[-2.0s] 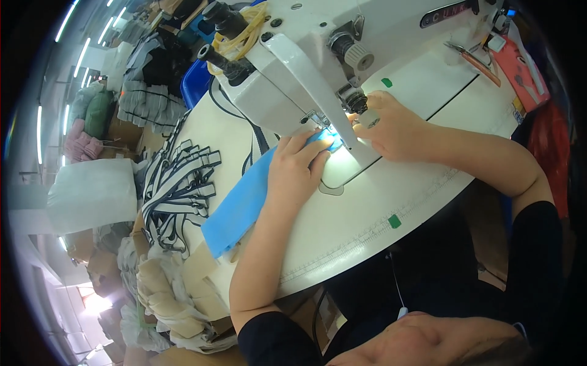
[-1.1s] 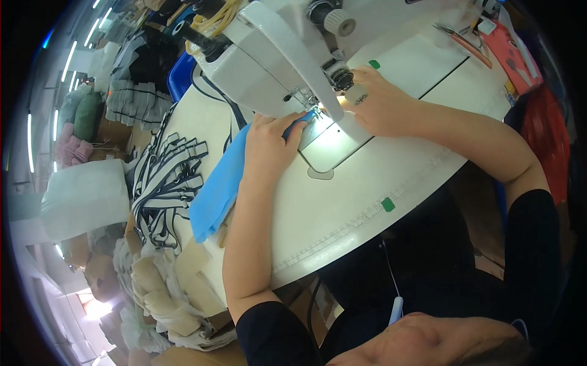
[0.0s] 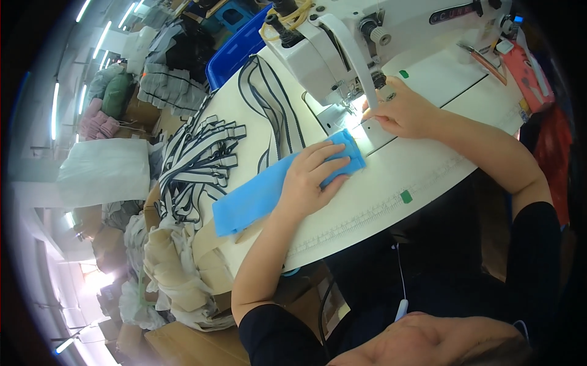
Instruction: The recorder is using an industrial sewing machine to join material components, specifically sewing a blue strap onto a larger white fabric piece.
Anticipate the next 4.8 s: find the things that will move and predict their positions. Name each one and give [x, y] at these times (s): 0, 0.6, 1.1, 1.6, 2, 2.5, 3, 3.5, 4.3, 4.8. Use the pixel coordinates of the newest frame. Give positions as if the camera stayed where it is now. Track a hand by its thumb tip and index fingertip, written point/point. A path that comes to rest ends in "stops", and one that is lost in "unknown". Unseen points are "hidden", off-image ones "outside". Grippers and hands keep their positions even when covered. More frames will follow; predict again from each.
blue fabric bag with white-beige lining and striped strap: [271, 188] [261, 196] [256, 205] [311, 205] [321, 205] [296, 212] [280, 252] [276, 271] [256, 326] [181, 318]
left hand: [341, 178]/[346, 163] [335, 164]/[317, 141] [318, 178]/[316, 156] [314, 179]/[310, 156] [330, 182]/[323, 163] [264, 218]/[238, 183] [236, 245]/[233, 241] [244, 251]/[245, 259] [198, 351]/[154, 336] [138, 289]/[123, 277]
right hand: [380, 119]/[366, 121] [358, 166]/[331, 132] [351, 161]/[324, 127] [358, 167]/[351, 169] [361, 166]/[353, 165] [358, 170]/[352, 169] [362, 274]/[349, 272] [273, 256]/[231, 216] [158, 268]/[144, 261] [111, 316]/[96, 315]

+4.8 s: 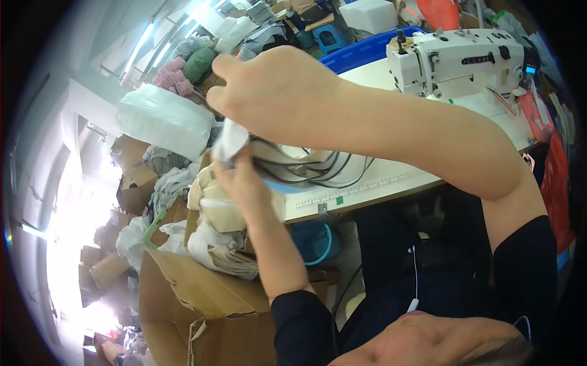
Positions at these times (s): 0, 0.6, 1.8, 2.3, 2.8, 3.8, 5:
blue fabric bag with white-beige lining and striped strap: [275, 167] [346, 132] [349, 174] [393, 153] [398, 160] [402, 148] [399, 148]
left hand: [241, 140]/[226, 131] [323, 80]/[330, 66] [346, 139]/[340, 125] [365, 169]/[371, 157] [394, 147]/[391, 146] [410, 144]/[422, 135] [406, 137]/[415, 130]
right hand: [247, 106]/[241, 93] [382, 100]/[362, 78] [348, 143]/[335, 142] [411, 120]/[411, 101] [454, 142]/[445, 136] [471, 144]/[461, 139] [432, 149]/[425, 131]

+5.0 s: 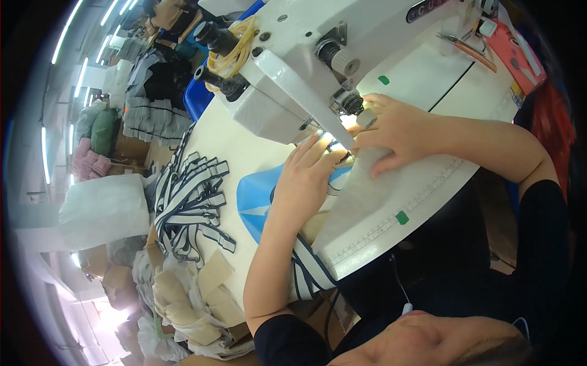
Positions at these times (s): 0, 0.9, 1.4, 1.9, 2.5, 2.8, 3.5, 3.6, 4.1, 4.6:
left hand: [331, 170]/[341, 154] [335, 166]/[341, 154] [337, 164]/[341, 154] [337, 161]/[340, 151] [331, 158]/[332, 149] [334, 158]/[334, 152] [329, 149]/[327, 140] [326, 149]/[324, 140] [318, 159]/[330, 148] [329, 149]/[326, 143]
right hand: [377, 172]/[357, 148] [382, 169]/[368, 155] [383, 173]/[365, 156] [380, 166]/[365, 150] [375, 160]/[362, 144] [376, 164]/[364, 147] [370, 156]/[359, 138] [369, 153]/[356, 136] [371, 162]/[354, 147] [371, 161]/[363, 142]

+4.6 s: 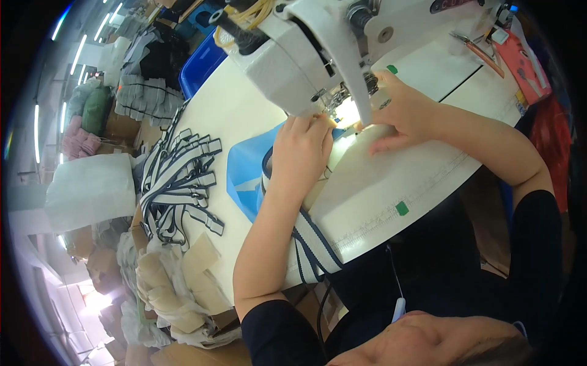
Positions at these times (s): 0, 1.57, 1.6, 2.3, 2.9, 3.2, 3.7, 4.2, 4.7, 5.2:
blue fabric bag with white-beige lining and striped strap: [316, 183] [311, 179] [312, 178] [305, 167] [303, 171] [317, 186] [324, 184] [322, 181] stops
left hand: [329, 134]/[327, 128] [311, 145]/[329, 130] [309, 145]/[328, 130] [303, 134]/[324, 116] [298, 130]/[322, 115] [314, 162]/[338, 156] [321, 166]/[342, 146] [316, 160]/[340, 136] stops
right hand: [372, 149]/[365, 129] [365, 145]/[354, 124] [363, 145]/[352, 124] [359, 134]/[346, 111] [360, 140]/[355, 114] [369, 158]/[363, 133] [378, 163]/[366, 133] [377, 167]/[363, 137] [377, 160]/[366, 131] [375, 160]/[367, 132]

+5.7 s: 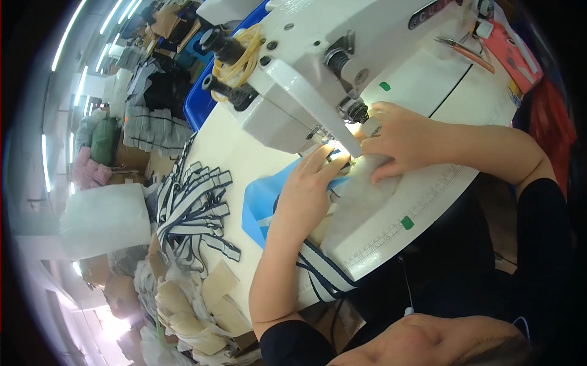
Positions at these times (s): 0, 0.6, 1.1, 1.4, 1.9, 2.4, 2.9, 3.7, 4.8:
left hand: [321, 186]/[342, 162] [324, 185]/[342, 159] [338, 174]/[345, 160] [337, 169]/[344, 159] [332, 169]/[340, 157] [331, 171]/[340, 159] [328, 169]/[335, 159] [323, 163]/[331, 151] [322, 167]/[328, 155]
right hand: [377, 178]/[367, 153] [375, 176]/[365, 152] [378, 183]/[361, 159] [376, 182]/[360, 155] [373, 174]/[363, 151] [374, 174]/[364, 151] [371, 172]/[361, 149] [369, 170]/[350, 138] [368, 162]/[358, 145]

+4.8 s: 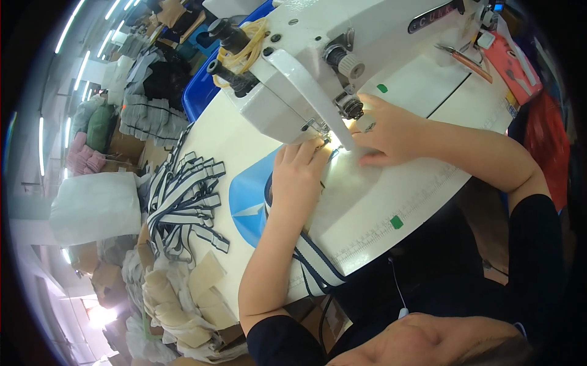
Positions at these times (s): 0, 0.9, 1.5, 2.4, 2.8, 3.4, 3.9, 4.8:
blue fabric bag with white-beige lining and striped strap: [316, 192] [310, 189] [308, 187] [286, 191] [285, 177] [291, 156] [309, 148] [308, 147]
left hand: [316, 163]/[323, 152] [311, 155]/[320, 143] [308, 152]/[319, 141] [348, 255]/[329, 206] [231, 227]/[239, 196] [325, 190]/[328, 163] [324, 168]/[308, 157] [318, 171]/[318, 153]
right hand: [361, 161]/[352, 144] [364, 152]/[342, 133] [357, 148]/[338, 131] [372, 171]/[377, 168] [387, 126]/[389, 134] [380, 183]/[347, 171] [351, 129]/[332, 125] [354, 149]/[349, 136]

